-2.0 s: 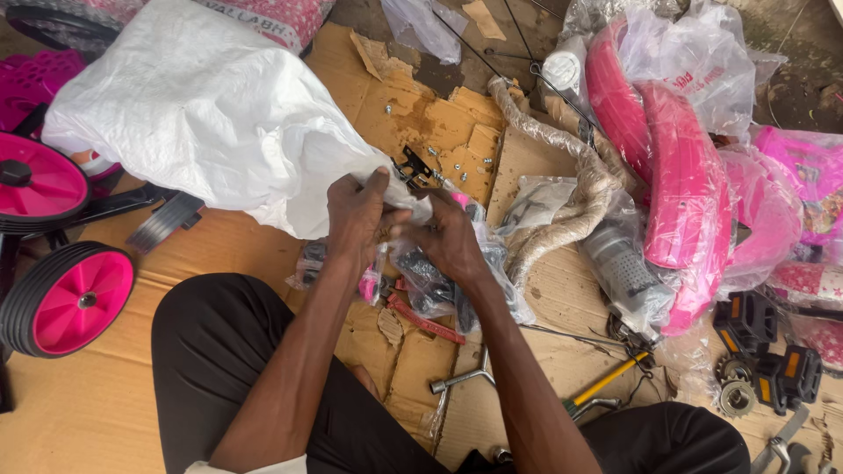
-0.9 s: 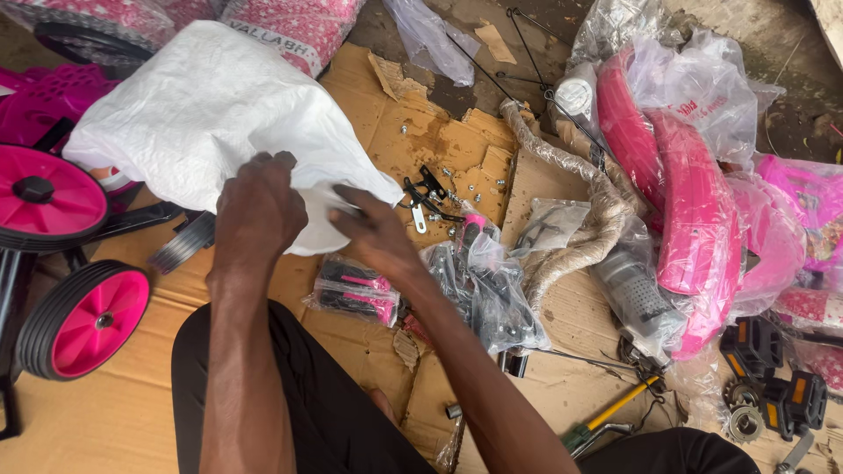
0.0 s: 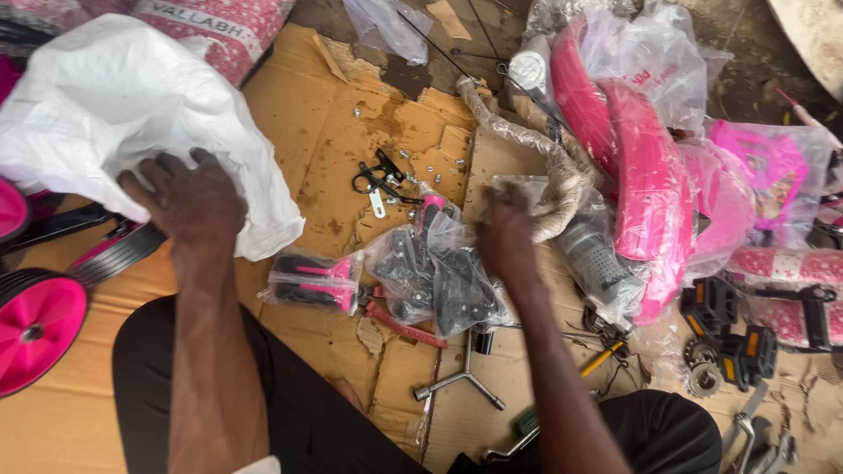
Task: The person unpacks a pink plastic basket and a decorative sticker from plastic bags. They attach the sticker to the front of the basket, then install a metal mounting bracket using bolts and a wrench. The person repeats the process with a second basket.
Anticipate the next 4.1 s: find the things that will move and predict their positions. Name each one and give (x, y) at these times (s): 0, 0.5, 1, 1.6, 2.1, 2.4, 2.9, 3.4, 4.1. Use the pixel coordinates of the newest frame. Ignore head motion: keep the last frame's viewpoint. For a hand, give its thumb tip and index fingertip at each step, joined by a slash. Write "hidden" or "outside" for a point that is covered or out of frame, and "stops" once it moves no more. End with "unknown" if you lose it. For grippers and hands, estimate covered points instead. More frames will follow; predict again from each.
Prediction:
white woven sack: (142, 118) (162, 141) stops
small clear hardware pouch: (520, 194) (484, 188) (424, 188) (414, 193) (418, 195) (422, 191) (420, 174) (410, 188) (443, 155)
left hand: (222, 184)/(192, 151) (373, 176)/(375, 135) (412, 183)/(418, 193) (410, 190)/(410, 197) (423, 191)/(422, 201) (436, 208)/(435, 217) (386, 180)/(399, 186) (377, 178)/(385, 163) (310, 184)/(300, 145)
right hand: (476, 217)/(483, 185) (517, 178)/(513, 181) (450, 192)/(449, 193) (416, 204)/(415, 194) (437, 200)/(435, 189) (456, 182)/(458, 174) (434, 181)/(431, 164) (435, 179)/(435, 175) (481, 174)/(481, 171)

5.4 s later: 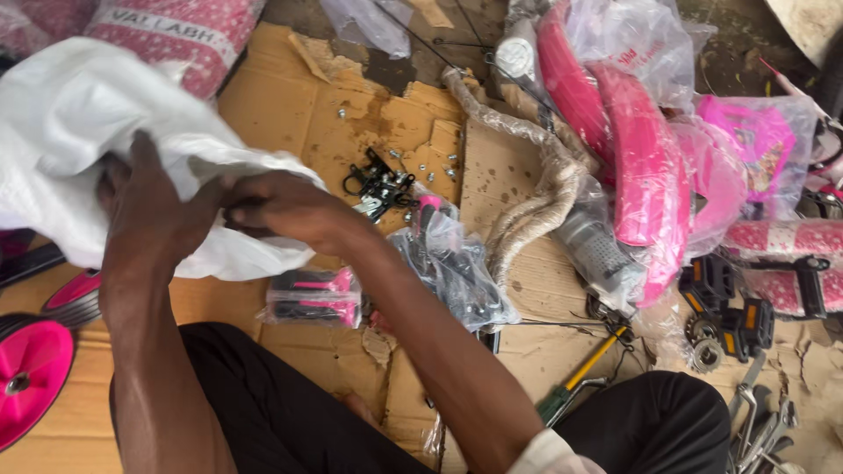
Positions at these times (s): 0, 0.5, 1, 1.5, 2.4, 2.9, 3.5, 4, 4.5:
white woven sack: (125, 145) (130, 158) (205, 182) (109, 145) (117, 159) (84, 153) (76, 173) stops
pink perforated plastic basket: (714, 187) (714, 187) (714, 187) (683, 179) (668, 198) (680, 213) (778, 96) (401, 138) (378, 182)
pink basket in plastic wrap: hidden hidden hidden hidden hidden hidden hidden (405, 122) (481, 148)
large clear plastic bag: (714, 191) (714, 191) (714, 191) (683, 183) (669, 203) (680, 217) (779, 115) (399, 156) (375, 191)
plastic-wrapped pink mudguards: (648, 182) (648, 182) (643, 149) (610, 182) stops
left hand: (223, 188)/(142, 132) (240, 203)/(187, 168) (187, 180)/(167, 156) (212, 206)/(174, 140) (300, 213)/(281, 201) (260, 213)/(237, 205) (340, 174)/(320, 151) (258, 143)/(302, 133) (281, 150)/(294, 153)
right hand: (232, 218)/(219, 209) (629, 218)/(640, 200) (626, 199)/(682, 152) (709, 181)/(708, 178) (683, 192)/(689, 212) (708, 213)/(717, 215) (799, 178)/(826, 155) (442, 261)/(455, 236) (495, 213)/(498, 209)

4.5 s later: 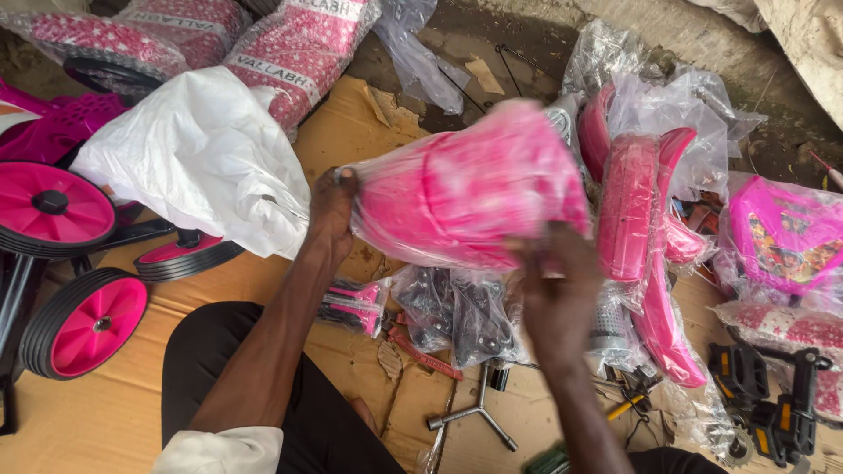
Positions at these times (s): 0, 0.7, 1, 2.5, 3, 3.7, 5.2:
pink perforated plastic basket: (428, 204) (435, 231) (448, 250) (447, 260) (450, 262) (496, 297) (506, 196)
pink basket in plastic wrap: (514, 178) (756, 288) (756, 325) stops
large clear plastic bag: (424, 211) (428, 228) (438, 245) (457, 233) (461, 249) (523, 297) (460, 225)
round white and pink star emblem: hidden (438, 233) (443, 251) hidden hidden hidden hidden
left hand: (355, 168)/(364, 172) (359, 172)/(366, 166) (370, 169)/(381, 175) (468, 169)/(454, 167) (490, 116)/(452, 142) (609, 218)/(578, 194) (436, 184)/(431, 187)
right hand: (518, 232)/(522, 230) (755, 289)/(787, 286) (614, 290)/(614, 257) (501, 150)/(501, 139) (494, 196)/(552, 167) (607, 175)/(601, 162) (488, 213)/(491, 200)

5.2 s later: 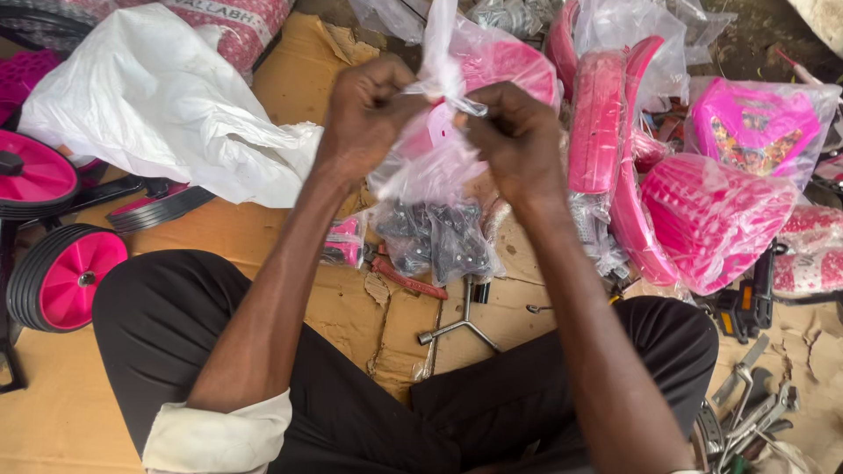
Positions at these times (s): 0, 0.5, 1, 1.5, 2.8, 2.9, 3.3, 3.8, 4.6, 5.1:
white woven sack: (158, 108) (158, 108) (158, 108) (158, 108) (158, 108) (158, 108) (158, 108) (158, 108) (154, 104) (164, 82)
pink perforated plastic basket: (485, 105) (492, 132) (492, 132) (485, 138) (490, 191) (487, 189) (464, 148) (509, 128) (458, 120) (458, 120)
large clear plastic bag: (441, 132) (464, 169) (455, 156) (438, 110) (506, 187) (508, 186) (710, 79) (612, 170) (578, 19) (514, 13)
left hand: (412, 96)/(408, 98) (395, 94)/(399, 91) (339, 63)/(345, 78) (346, 68)/(342, 79) (441, 140)/(447, 138) (441, 137)/(445, 136) (395, 95)/(405, 108) (444, 125)/(434, 145) (282, 139)/(261, 131) (258, 101)/(254, 95)
right hand: (469, 120)/(471, 105) (505, 240)/(494, 231) (531, 59)/(536, 62) (527, 84)/(520, 89) (596, 102)/(579, 100) (601, 115)/(594, 114) (743, 106)/(777, 93) (588, 231)/(623, 161) (496, 108)/(538, 47) (442, 73)/(466, 51)

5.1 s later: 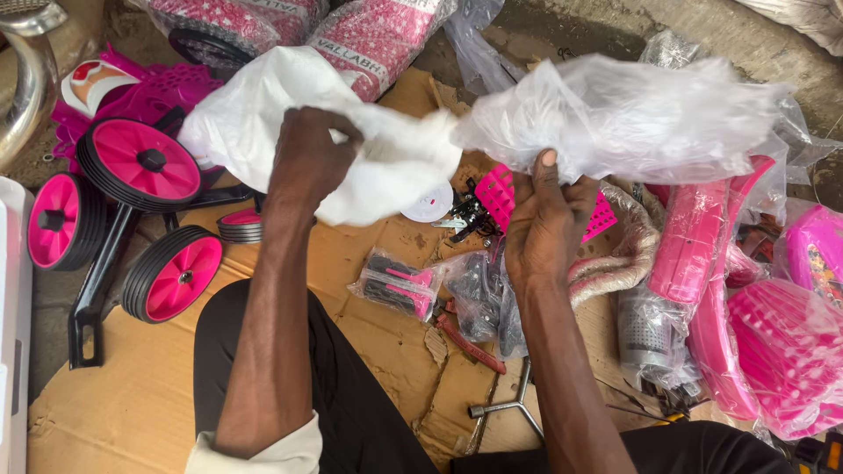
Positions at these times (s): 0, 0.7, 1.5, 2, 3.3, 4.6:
white woven sack: (296, 125) (259, 99) (246, 76) (246, 50) (221, 117) (221, 117)
pink perforated plastic basket: (543, 204) (543, 204) (543, 204) (543, 204) (546, 153) (437, 119)
large clear plastic bag: (619, 121) (427, 67) (366, 109) (343, 169) hidden hidden
round white and pink star emblem: (428, 199) (428, 199) (428, 199) (428, 199) (428, 199) (484, 231)
left hand: (360, 146)/(357, 140) (355, 142)/(327, 108) (376, 167)/(401, 136) (311, 85)/(310, 76) (417, 114)/(404, 39) (391, 80)/(412, 69)
right hand: (540, 159)/(563, 143) (421, 126)/(435, 100) (351, 132)/(337, 129) (316, 174)/(315, 150) (581, 148)/(576, 138) (523, 216)/(516, 210)

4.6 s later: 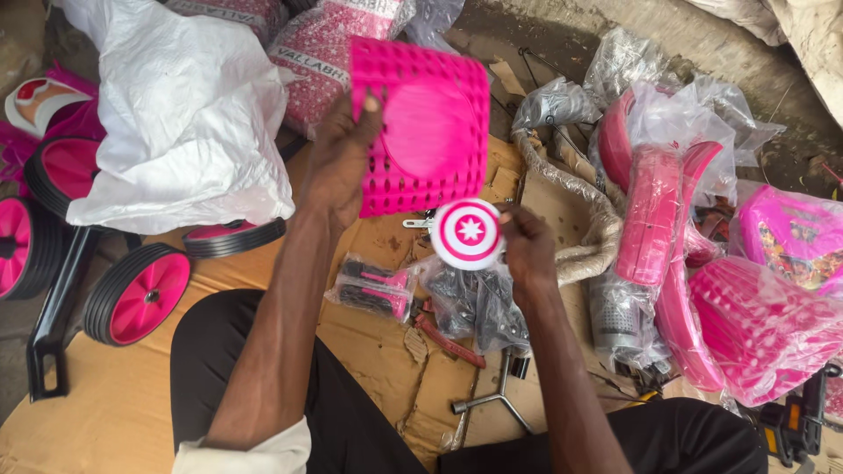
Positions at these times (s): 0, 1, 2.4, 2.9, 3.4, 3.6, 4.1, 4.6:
pink perforated plastic basket: (416, 125) (448, 151) (448, 147) (442, 152) (443, 148) (445, 144) (445, 145) (429, 161)
round white and pink star emblem: (468, 233) (493, 200) (492, 198) (490, 197) (485, 192) (487, 192) (484, 192) (479, 200)
left hand: (369, 88)/(389, 76) (472, 157)/(464, 143) (485, 212)/(466, 139) (482, 204)/(467, 149) (479, 201)/(463, 147) (479, 201)/(463, 149) (480, 201)/(464, 154) (478, 207)/(467, 156)
right hand: (505, 217)/(498, 211) (540, 176)/(530, 172) (491, 189)/(519, 165) (488, 192)/(513, 169) (482, 190)/(509, 166) (484, 189)/(515, 169) (482, 189)/(516, 171) (486, 193)/(502, 174)

